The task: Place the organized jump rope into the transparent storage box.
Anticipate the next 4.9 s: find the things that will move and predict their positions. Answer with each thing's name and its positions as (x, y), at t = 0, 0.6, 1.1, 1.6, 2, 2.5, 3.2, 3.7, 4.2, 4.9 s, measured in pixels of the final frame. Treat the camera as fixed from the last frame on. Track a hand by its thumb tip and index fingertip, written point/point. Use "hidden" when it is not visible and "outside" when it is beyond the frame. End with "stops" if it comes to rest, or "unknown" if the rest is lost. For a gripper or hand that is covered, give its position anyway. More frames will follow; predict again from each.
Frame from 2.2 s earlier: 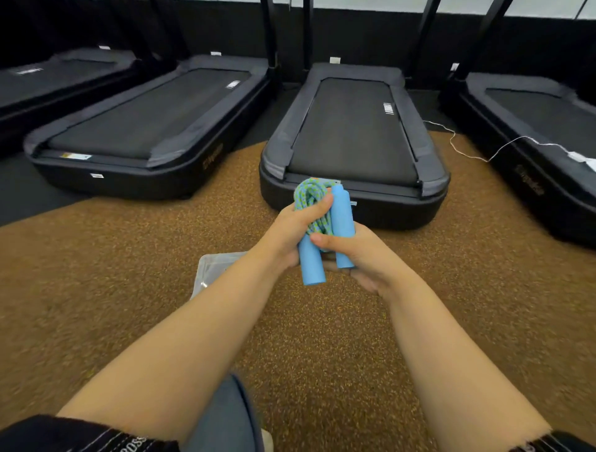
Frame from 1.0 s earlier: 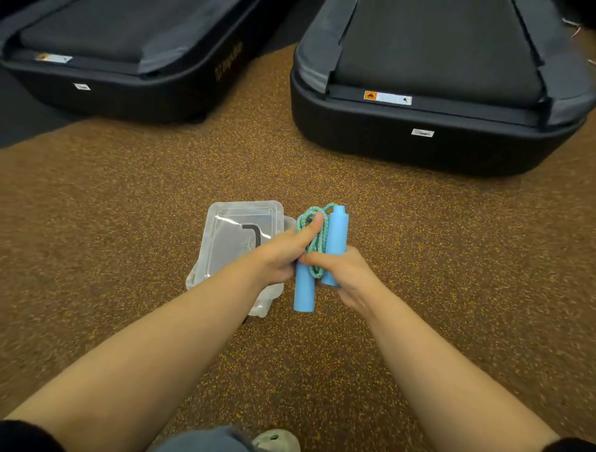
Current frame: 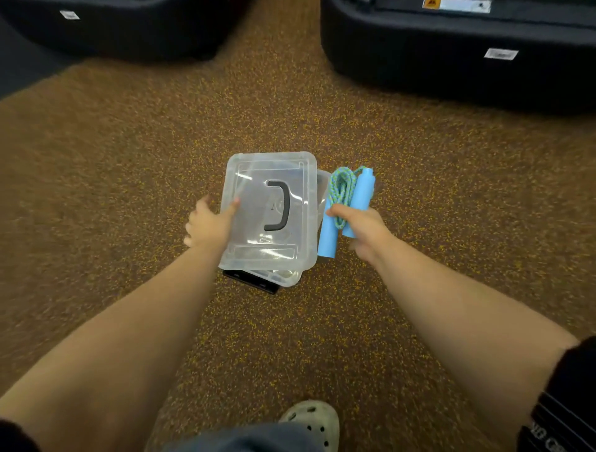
jump rope with blue handles: (344, 205) (369, 216) (478, 237) outside (547, 328) (523, 352) (521, 349) (531, 325) (469, 259) (435, 238)
clear lid with black handle: (271, 211) (302, 200) (420, 200) (581, 225) (556, 251) (532, 282) (522, 277) (534, 250) (429, 199) (344, 205)
transparent storage box with black latches: (274, 228) (303, 219) (408, 223) (541, 245) (526, 261) (503, 286) (486, 286) stops
left hand: (239, 198)/(208, 198) (267, 186)/(258, 193) (375, 166)/(356, 169) (518, 176)/(487, 174) (526, 190)/(497, 194) (508, 228)/(481, 229) (501, 221)/(465, 229) (503, 194)/(466, 204) (403, 164)/(392, 170) (341, 251)/(331, 210)
right hand: (328, 210)/(338, 205) (350, 220)/(355, 211) (457, 241)/(464, 230) (563, 287)/(580, 284) (520, 311)/(532, 310) (500, 336)/(512, 338) (492, 334)/(509, 340) (500, 306)/(514, 325) (441, 251)/(457, 261) (413, 250)/(433, 247)

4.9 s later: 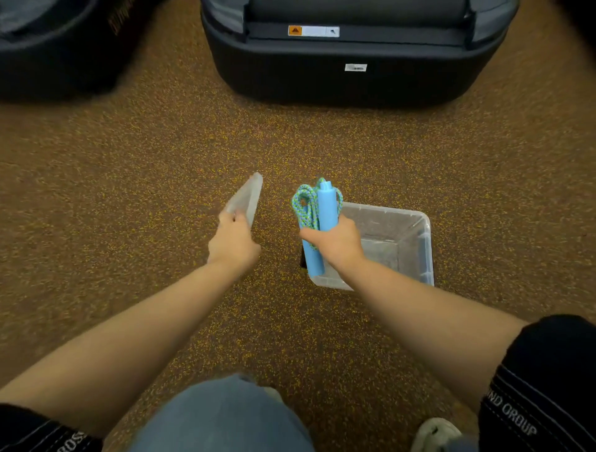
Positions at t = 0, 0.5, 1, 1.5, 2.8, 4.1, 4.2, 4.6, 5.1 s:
jump rope with blue handles: (316, 219) (345, 217) (359, 250) (354, 277) (355, 271) (370, 264) stops
clear lid with black handle: (242, 207) (256, 254) (254, 259) stops
left hand: (251, 247)/(237, 214) (289, 271)/(272, 235) (288, 285)/(280, 249) (282, 305)/(277, 261) (311, 234)/(305, 218) (359, 235)/(360, 233) (339, 226)/(340, 227) (228, 251)/(225, 250) (199, 276)/(206, 269)
right hand: (301, 232)/(317, 226) (334, 234)/(339, 221) (364, 263)/(365, 252) (367, 285)/(360, 269) (370, 282)/(354, 243) (371, 237)/(368, 235) (366, 220)/(364, 220) (326, 207)/(321, 207) (261, 254)/(257, 238)

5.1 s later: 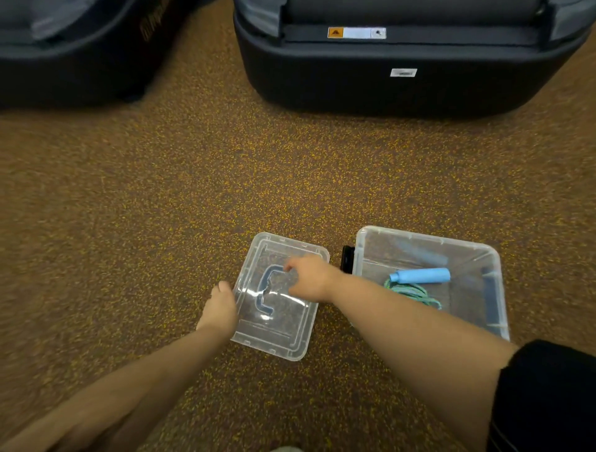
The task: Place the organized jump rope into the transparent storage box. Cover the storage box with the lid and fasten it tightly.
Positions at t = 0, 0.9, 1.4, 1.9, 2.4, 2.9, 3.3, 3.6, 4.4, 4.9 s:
clear lid with black handle: (279, 294) (282, 285) (315, 223) (449, 227) (477, 305) (434, 309) (434, 291) (429, 290) stops
left hand: (218, 305)/(226, 295) (261, 306)/(278, 273) (277, 288)/(318, 228) (387, 293)/(403, 251) (414, 276)/(396, 241) (380, 280)/(347, 254) (388, 263)/(347, 237) (376, 249)/(340, 232) (358, 237)/(338, 258) (360, 239)/(340, 255)
right hand: (290, 286)/(285, 265) (290, 251)/(306, 260) (386, 152)/(331, 184) (527, 192)/(504, 194) (544, 268)/(514, 278) (504, 264)/(508, 251) (504, 250)/(510, 240) (492, 253)/(510, 242) (502, 260)/(492, 284) (502, 261)/(515, 283)

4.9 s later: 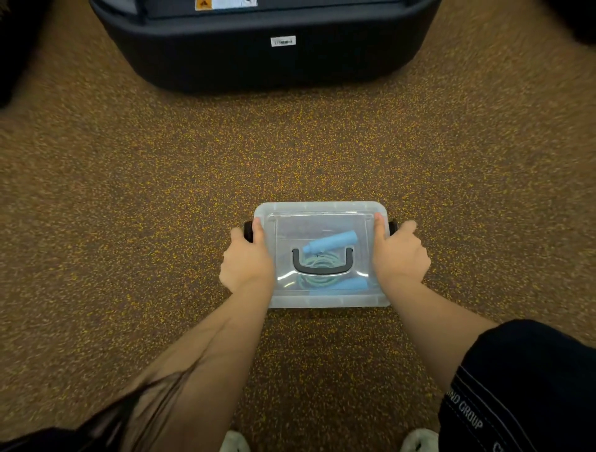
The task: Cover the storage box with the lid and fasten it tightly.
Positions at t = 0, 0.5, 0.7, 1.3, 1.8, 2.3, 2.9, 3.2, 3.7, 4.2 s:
jump rope with blue handles: (326, 266) (326, 266) (326, 266) (326, 266) (326, 266) (311, 244) (186, 245) (159, 249) (172, 246) (166, 248)
clear lid with black handle: (322, 254) (321, 254) (321, 254) (322, 254) (322, 254) (297, 235) (160, 254) (134, 262) (148, 255) (150, 255)
transparent storage box with black latches: (322, 258) (322, 258) (322, 258) (322, 258) (322, 257) (297, 241) (162, 258) (137, 265) (151, 257) (154, 257)
left hand: (253, 220)/(244, 239) (256, 220)/(242, 240) (255, 220)/(242, 240) (258, 222)/(240, 241) (260, 222)/(245, 240) (216, 207)/(240, 238) (81, 311)/(122, 302) (68, 324)/(108, 318) (84, 305)/(118, 309) (89, 305)/(121, 304)
right hand: (384, 215)/(402, 232) (386, 220)/(395, 235) (385, 220)/(395, 234) (374, 217)/(393, 232) (372, 218)/(394, 233) (334, 181)/(362, 186) (137, 190)/(160, 167) (113, 212)/(121, 168) (137, 225)/(138, 169) (139, 225)/(142, 178)

